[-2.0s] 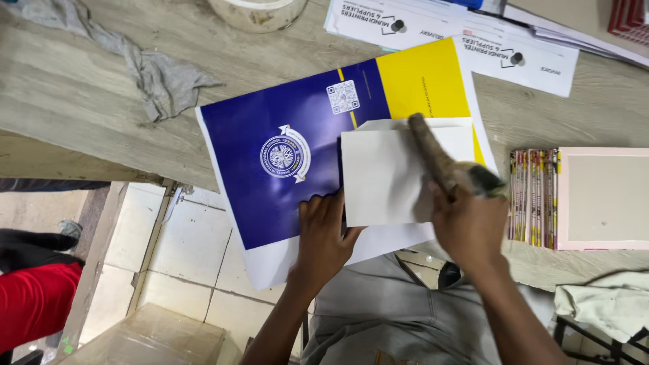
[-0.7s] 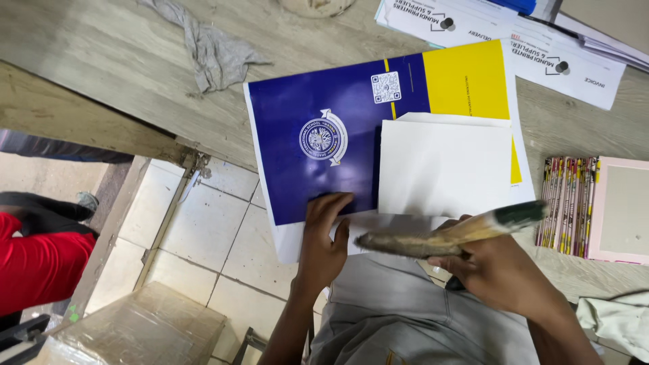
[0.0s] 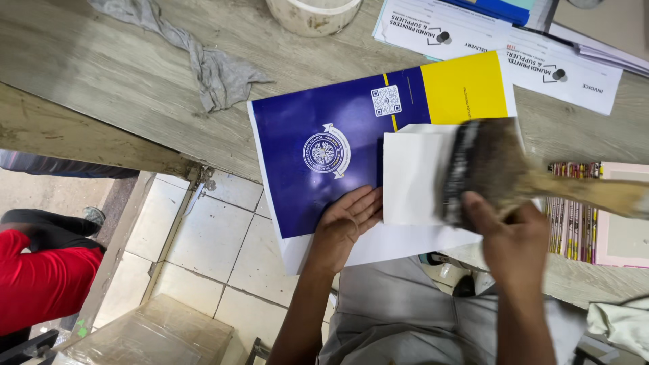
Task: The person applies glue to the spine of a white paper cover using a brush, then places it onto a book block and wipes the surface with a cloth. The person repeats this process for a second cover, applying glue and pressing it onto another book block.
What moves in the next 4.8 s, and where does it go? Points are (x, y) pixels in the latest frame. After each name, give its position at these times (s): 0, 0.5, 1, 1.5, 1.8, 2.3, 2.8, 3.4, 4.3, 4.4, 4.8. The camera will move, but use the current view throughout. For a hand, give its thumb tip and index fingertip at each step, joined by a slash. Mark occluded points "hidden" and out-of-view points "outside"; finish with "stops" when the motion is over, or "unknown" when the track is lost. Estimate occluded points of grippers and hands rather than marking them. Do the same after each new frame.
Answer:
wide wooden glue brush: (527, 182) (433, 159) (552, 193) (507, 188) (482, 160) (569, 161) (462, 153) (374, 157) (431, 190) (394, 230) (502, 152)
left hand: (358, 240)/(371, 191) (357, 241)/(371, 193) (360, 236)/(372, 194) (315, 186)/(372, 189) (316, 186)/(372, 191) (319, 185)/(372, 190) (314, 183)/(370, 190) (300, 186)/(369, 187) (307, 183)/(372, 190) stops
right hand: (469, 199)/(479, 216) (397, 188)/(420, 215) (505, 211)/(522, 219) (468, 212)/(488, 240) (449, 187)/(463, 202) (518, 186)/(565, 221) (434, 184)/(443, 195) (382, 203)/(399, 199) (451, 225)/(455, 203) (422, 251)/(419, 238) (486, 187)/(514, 189)

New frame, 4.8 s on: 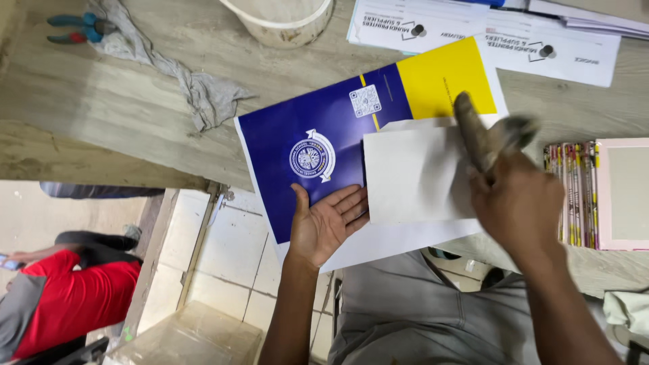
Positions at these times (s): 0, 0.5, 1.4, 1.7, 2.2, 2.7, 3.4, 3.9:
wide wooden glue brush: (487, 142) (395, 197) (470, 221) (390, 3) outside outside stops
single white paper sheet: (426, 172) (426, 172) (426, 172) (426, 172) (426, 172) (520, 158) (491, 186) (492, 185)
stack of white paper sheets: (426, 168) (426, 168) (426, 168) (426, 168) (426, 168) (514, 153) (489, 191) (485, 193)
left hand: (292, 190)/(360, 192) (290, 191)/(360, 191) (296, 191)/(361, 193) (300, 201)/(359, 197) (306, 198)/(363, 195) (453, 224)/(445, 193) (477, 271)/(511, 215) (471, 260)/(493, 207)
right hand: (472, 179)/(502, 179) (377, 229)/(408, 246) (446, 262)/(489, 273) (385, 31)/(407, 64) outside (556, 211)/(561, 183) (512, 258)/(506, 229) (519, 265)/(504, 245)

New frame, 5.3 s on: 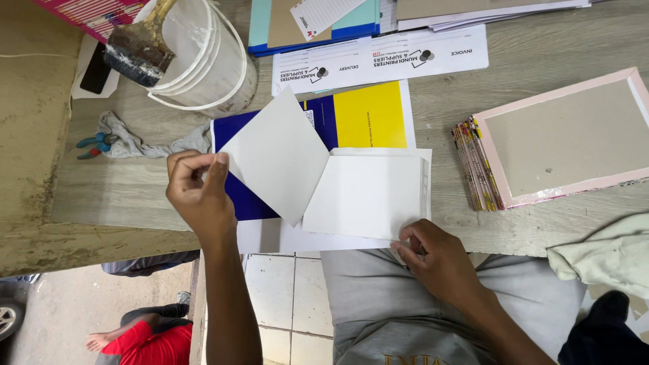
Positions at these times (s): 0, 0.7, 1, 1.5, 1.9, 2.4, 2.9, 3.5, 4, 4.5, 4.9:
single white paper sheet: (276, 155) (259, 121) (232, 84) (310, 123) (393, 188) (420, 181) (484, 204) (595, 161) (565, 158) (539, 229) (535, 218)
pink-edged cover board: (566, 138) (566, 138) (566, 138) (566, 138) (566, 138) (566, 138) (566, 138) (566, 138) (566, 138) (547, 214) (543, 205)
left hand: (223, 159)/(218, 168) (198, 113)/(196, 113) (192, 63)/(188, 66) (278, 100)/(274, 103) (380, 168)/(382, 167) (343, 213)/(332, 200) (379, 215)/(374, 217) (485, 152)/(477, 163) (477, 145)/(478, 150) (465, 186)/(463, 194) (462, 172)/(458, 170)
right hand: (396, 254)/(407, 249) (403, 253)/(405, 255) (402, 253)/(405, 257) (339, 146)/(338, 126) (397, 161)/(399, 158) (509, 179)/(515, 189) (605, 212)/(615, 212) outside (631, 87)/(634, 97) (643, 197)/(641, 203) (636, 178)/(637, 180)

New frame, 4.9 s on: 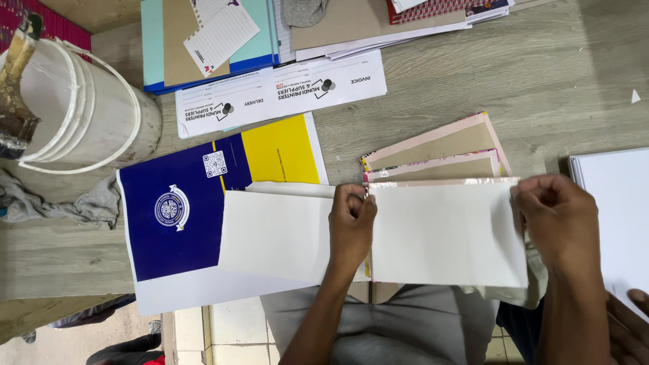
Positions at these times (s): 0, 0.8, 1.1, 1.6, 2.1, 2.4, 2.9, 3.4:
single white paper sheet: (446, 234) (440, 180) (441, 186) (440, 219) (440, 240) (445, 248) (438, 255) (433, 243)
pink-edged cover board: (444, 229) (440, 168) (454, 173) (466, 246) (427, 321) outside outside (467, 325)
left hand: (371, 203)/(367, 201) (360, 163)/(362, 146) (355, 166)/(357, 145) (347, 200)/(350, 182) (339, 228)/(349, 208) (308, 264)/(337, 204) (329, 235)/(345, 210) (331, 234)/(335, 246)
right hand: (519, 196)/(520, 197) (505, 134)/(507, 131) (517, 145)/(537, 160) (535, 178)/(542, 193) (548, 190)/(551, 194) (557, 195)/(562, 200) (551, 202)/(554, 216) (540, 183)/(530, 195)

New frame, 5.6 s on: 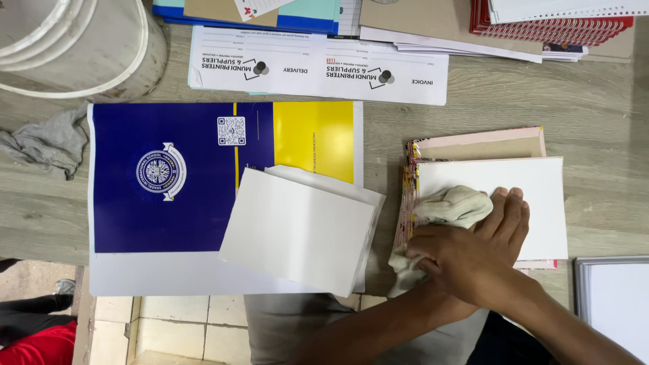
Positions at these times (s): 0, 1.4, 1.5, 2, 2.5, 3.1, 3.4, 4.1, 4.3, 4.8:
single white paper sheet: (507, 193) (520, 213) (527, 197) (521, 196) (455, 217) (450, 206) (468, 202) (472, 207) (491, 205) (496, 200)
pink-edged cover board: (492, 210) (491, 212) (492, 208) (490, 212) (482, 215) (473, 209) (476, 211) (474, 209) (492, 206) (490, 208)
pale greenish-white wiping cloth: (446, 215) (451, 188) (462, 192) (458, 194) (469, 177) (497, 166) (541, 207) (536, 255) (553, 296) (464, 210)
left hand: (423, 259)/(431, 258) (507, 249)/(521, 212) (509, 252)/(527, 214) (506, 254)/(524, 213) (517, 277)/(514, 242) (518, 282)/(514, 221) (514, 282)/(523, 209) (500, 275)/(523, 208) (519, 277)/(516, 194) (400, 144)/(432, 143)
right hand: (435, 234)/(475, 195) (438, 200)/(444, 206) (449, 222)/(447, 223) (442, 215)/(453, 225) (472, 171)/(487, 181) (486, 161)/(497, 165) (544, 212)/(555, 222) (543, 253)/(544, 273) (555, 289)/(560, 301) (461, 202)/(476, 204)

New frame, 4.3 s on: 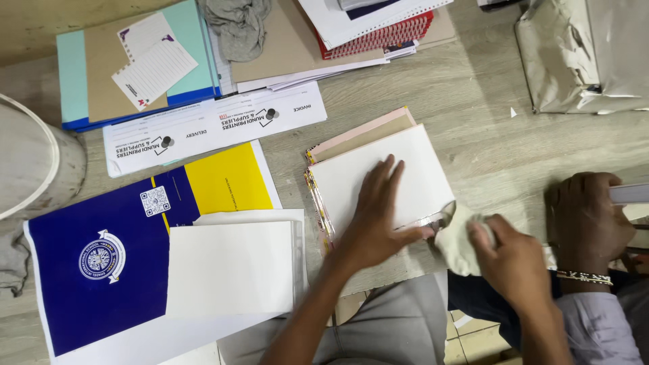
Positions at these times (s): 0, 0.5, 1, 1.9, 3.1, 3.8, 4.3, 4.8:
single white paper sheet: (380, 182) (390, 177) (373, 186) (384, 185) (373, 188) (374, 187) (367, 202) (376, 200)
pale greenish-white wiping cloth: (467, 241) (376, 195) (408, 194) (374, 246) (428, 180) (428, 185) (379, 154) (355, 168)
left hand: (422, 234)/(397, 167) (296, 158)/(328, 149) (294, 157)/(332, 149) (303, 153)/(328, 150) (363, 177)/(389, 172) (385, 186)/(393, 170) (418, 220)/(418, 216) (423, 225)/(429, 207)
right hand: (471, 235)/(483, 243) (373, 188)/(388, 186) (400, 179)/(412, 179) (356, 246)/(362, 253) (431, 179)/(433, 178) (435, 181)/(449, 193) (348, 179)/(350, 178) (326, 189)/(333, 185)

